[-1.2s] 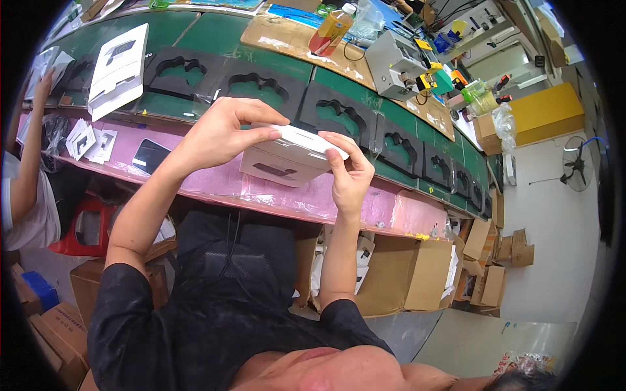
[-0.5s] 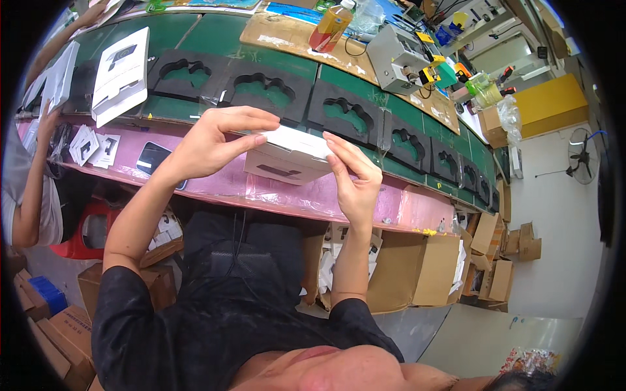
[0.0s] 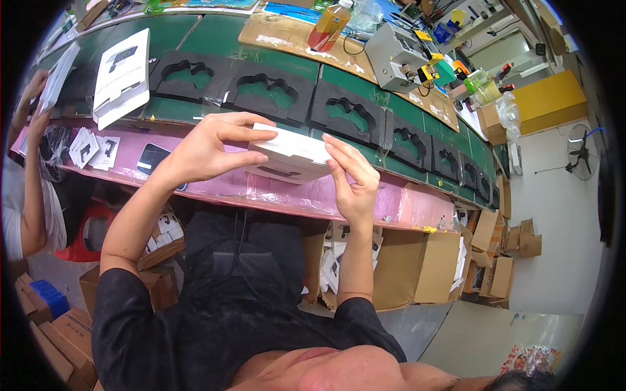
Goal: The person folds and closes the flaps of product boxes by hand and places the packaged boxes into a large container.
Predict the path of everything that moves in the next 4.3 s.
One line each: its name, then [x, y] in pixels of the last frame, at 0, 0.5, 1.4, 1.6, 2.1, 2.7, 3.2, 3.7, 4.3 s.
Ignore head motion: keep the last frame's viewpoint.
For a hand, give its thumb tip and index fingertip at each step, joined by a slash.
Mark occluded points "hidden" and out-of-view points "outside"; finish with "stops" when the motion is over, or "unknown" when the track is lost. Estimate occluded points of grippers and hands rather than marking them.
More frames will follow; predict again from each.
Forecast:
left hand: [257, 156]/[275, 138] [258, 153]/[274, 134] [259, 154]/[273, 136] [266, 154]/[282, 137] [275, 155]/[293, 147] [261, 148]/[277, 133] [290, 162]/[300, 144] [283, 164]/[297, 154] [284, 153]/[297, 137]
right hand: [327, 161]/[327, 145] [331, 166]/[336, 144] [321, 170]/[332, 155] [322, 169]/[333, 158] [309, 167]/[319, 155] [306, 158]/[311, 145] [306, 159]/[311, 146] [303, 158]/[309, 143] [301, 160]/[307, 146]

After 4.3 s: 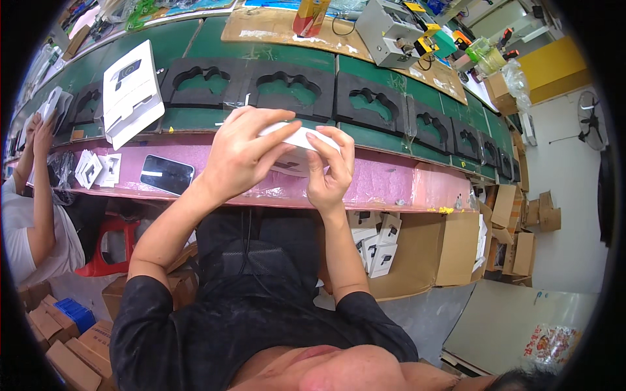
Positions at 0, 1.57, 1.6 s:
left hand: [284, 147]/[295, 129] [114, 332]/[145, 353] [129, 355]/[120, 328]
right hand: [304, 151]/[308, 136] [288, 161]/[306, 144] [289, 162]/[308, 143]

